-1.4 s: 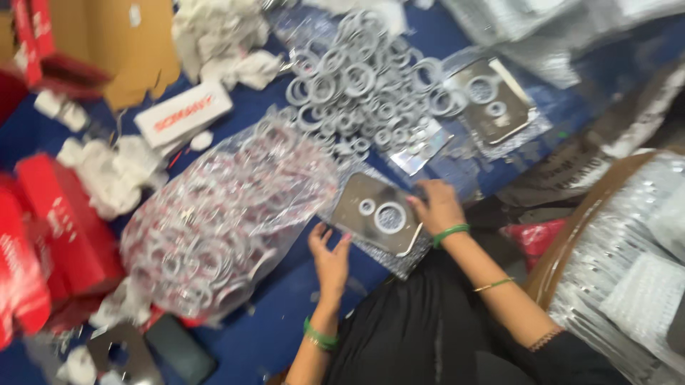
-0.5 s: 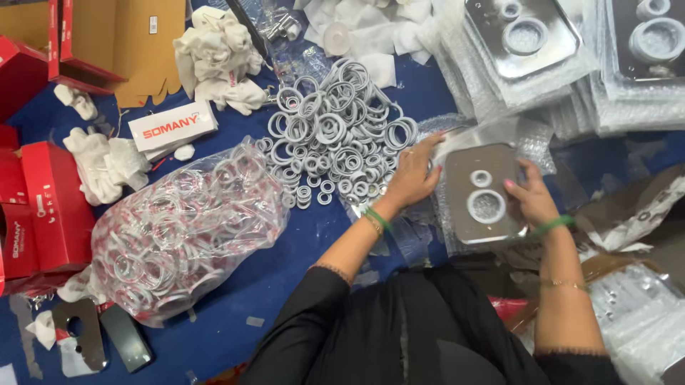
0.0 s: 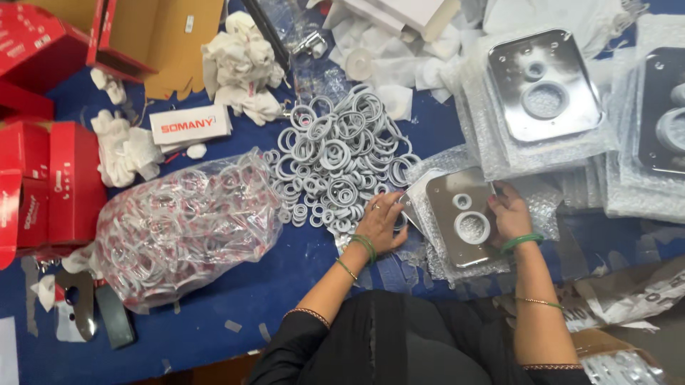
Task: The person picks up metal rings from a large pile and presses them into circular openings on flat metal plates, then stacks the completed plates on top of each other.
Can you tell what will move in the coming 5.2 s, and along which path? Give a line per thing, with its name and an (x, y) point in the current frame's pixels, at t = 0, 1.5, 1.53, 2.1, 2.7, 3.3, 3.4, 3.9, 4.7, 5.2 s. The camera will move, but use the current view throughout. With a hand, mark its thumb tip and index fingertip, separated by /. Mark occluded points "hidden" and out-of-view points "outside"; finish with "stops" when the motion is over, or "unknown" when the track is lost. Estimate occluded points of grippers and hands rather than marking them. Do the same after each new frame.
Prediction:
chrome plate with two grey rings fitted: (467, 217) (463, 208) (463, 208) (456, 203) (445, 184) (434, 186) (436, 185) (440, 190) (457, 196) (459, 196)
bubble wrap sleeve: (467, 219) (460, 202) (460, 202) (455, 200) (446, 183) (434, 184) (437, 183) (440, 189) (455, 194) (456, 184)
left hand: (406, 227)/(402, 205) (408, 162)/(428, 139) (408, 161)/(427, 140) (417, 151)/(418, 150) (424, 144)/(423, 137) (407, 155)/(399, 159) (407, 155)/(400, 159) (409, 158)/(408, 153) (415, 153)/(423, 146) (429, 164)/(430, 158)
right hand: (489, 199)/(491, 185) (491, 193)/(496, 186) (491, 193)/(497, 187) (489, 193)/(495, 187) (478, 189)/(490, 186) (460, 179)/(469, 166) (463, 176)/(468, 164) (467, 181)/(478, 171) (485, 178)/(491, 181) (473, 167)/(493, 156)

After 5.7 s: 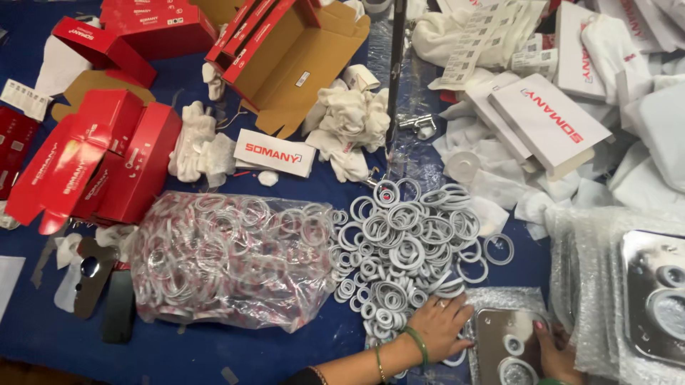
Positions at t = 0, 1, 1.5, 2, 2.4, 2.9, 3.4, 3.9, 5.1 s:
chrome plate with two grey rings fitted: (512, 351) (510, 357) (515, 365) (508, 378) (522, 370) stops
bubble wrap sleeve: (510, 338) (510, 345) (516, 363) (512, 379) (525, 373) stops
left hand: (469, 347)/(468, 305) (457, 362)/(461, 334) (458, 383)/(462, 347) outside/(456, 351) outside/(442, 362) (416, 382)/(431, 360) (411, 380)/(430, 361) (410, 379)/(425, 364) (410, 382)/(421, 365)
right hand: (532, 315)/(547, 314) (536, 327)/(551, 333) (521, 363)/(556, 356) outside (450, 374)/(472, 372) (418, 376)/(434, 361) (423, 376)/(446, 368) (420, 371)/(439, 361) outside/(427, 370)

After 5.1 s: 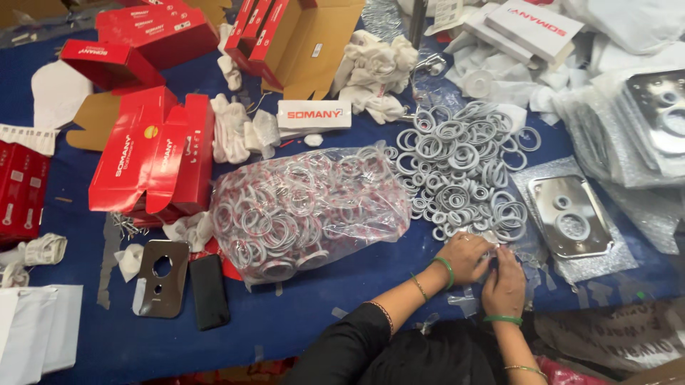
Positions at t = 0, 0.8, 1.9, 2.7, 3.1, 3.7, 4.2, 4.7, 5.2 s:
chrome plate with two round holes: hidden hidden hidden outside outside outside outside (507, 308) (409, 247)
bubble wrap sleeve: hidden hidden hidden outside outside outside outside (421, 271) (409, 256)
left hand: (489, 264)/(494, 246) (478, 267)/(486, 253) (467, 265)/(479, 252) (511, 280)/(518, 259) outside outside outside (372, 231)/(371, 224) (368, 220)/(355, 202)
right hand: (493, 268)/(501, 247) (487, 279)/(495, 262) (478, 293)/(488, 275) outside outside outside outside (542, 324)/(543, 310) (435, 245)/(435, 236)

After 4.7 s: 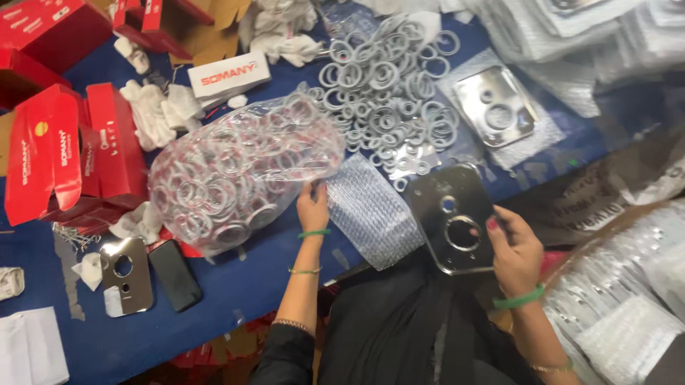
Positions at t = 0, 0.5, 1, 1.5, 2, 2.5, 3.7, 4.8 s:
chrome plate with two round holes: (456, 219) (367, 195) (377, 166) (364, 178) (366, 176) (362, 181) (372, 189) (370, 176)
left hand: (325, 190)/(322, 184) (323, 181)/(305, 167) (329, 181)/(310, 171) (322, 190)/(326, 194) (322, 190)/(320, 179) (323, 190)/(319, 176) (331, 190)/(329, 177) (336, 179)/(332, 175)
right hand: (489, 224)/(489, 210) (387, 184)/(386, 176) (378, 186)/(376, 157) (381, 175)/(375, 149) (387, 175)/(379, 144) (385, 177)/(382, 150) (397, 188)/(397, 168) (380, 192)/(377, 175)

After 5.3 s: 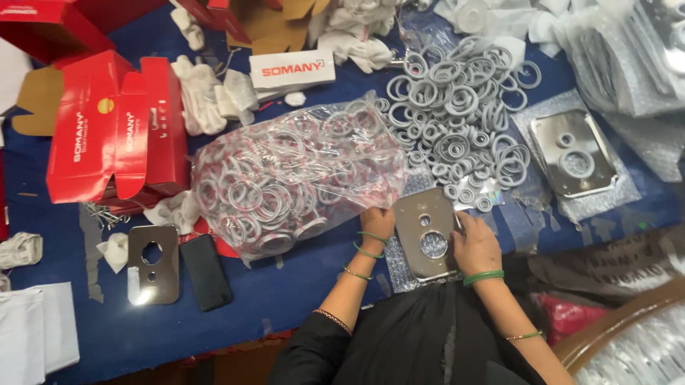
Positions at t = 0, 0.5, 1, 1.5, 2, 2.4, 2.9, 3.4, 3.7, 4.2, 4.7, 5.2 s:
chrome plate with two round holes: (428, 234) (405, 228) (407, 223) (404, 240) (409, 244) (419, 243) (419, 240) (416, 243) (414, 246) (408, 239) (408, 241) (403, 237)
small grey ring: hidden (450, 198) (404, 212) (395, 222) (403, 224) (415, 223) (415, 222) (411, 226) (412, 229) hidden hidden hidden
left hand: (392, 204)/(387, 211) (376, 204)/(372, 201) (394, 218)/(390, 208) (395, 222)/(389, 221) (397, 221)/(394, 220) (410, 226)/(401, 224) (409, 228)/(408, 219) (407, 229)/(403, 231) (403, 227)/(400, 225) (409, 221)/(399, 215) (395, 222)/(387, 222) (402, 220)/(384, 214)
right hand: (455, 232)/(458, 212) (450, 210)/(447, 193) (416, 206)/(415, 202) (403, 220)/(401, 215) (408, 220)/(409, 216) (413, 220)/(416, 211) (412, 217)/(414, 210) (408, 217)/(416, 213) (408, 219)/(417, 212) (405, 215)/(404, 213) (403, 219)/(403, 207) (404, 214)/(401, 206)

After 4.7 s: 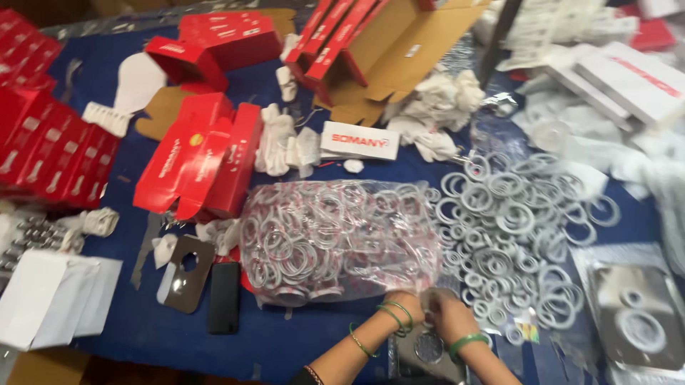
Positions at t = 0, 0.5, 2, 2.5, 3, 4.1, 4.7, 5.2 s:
chrome plate with two round holes: (430, 339) (423, 334) (400, 339) (399, 328) (411, 326) (415, 331) stops
small grey ring: hidden hidden hidden (401, 313) (411, 310) (416, 314) stops
large grey ring: hidden hidden hidden (537, 311) (538, 299) (420, 346) stops
left hand: (422, 314)/(414, 309) (426, 318)/(410, 304) (402, 310)/(403, 294) (403, 298)/(400, 291) (407, 310)/(405, 305) (409, 332)/(403, 329) stops
right hand: (428, 316)/(432, 303) (431, 311)/(431, 301) (413, 322)/(420, 311) (420, 320)/(422, 310) (550, 311)/(561, 315) (434, 338)/(439, 338) (429, 335)/(438, 330) (434, 344)/(438, 332)

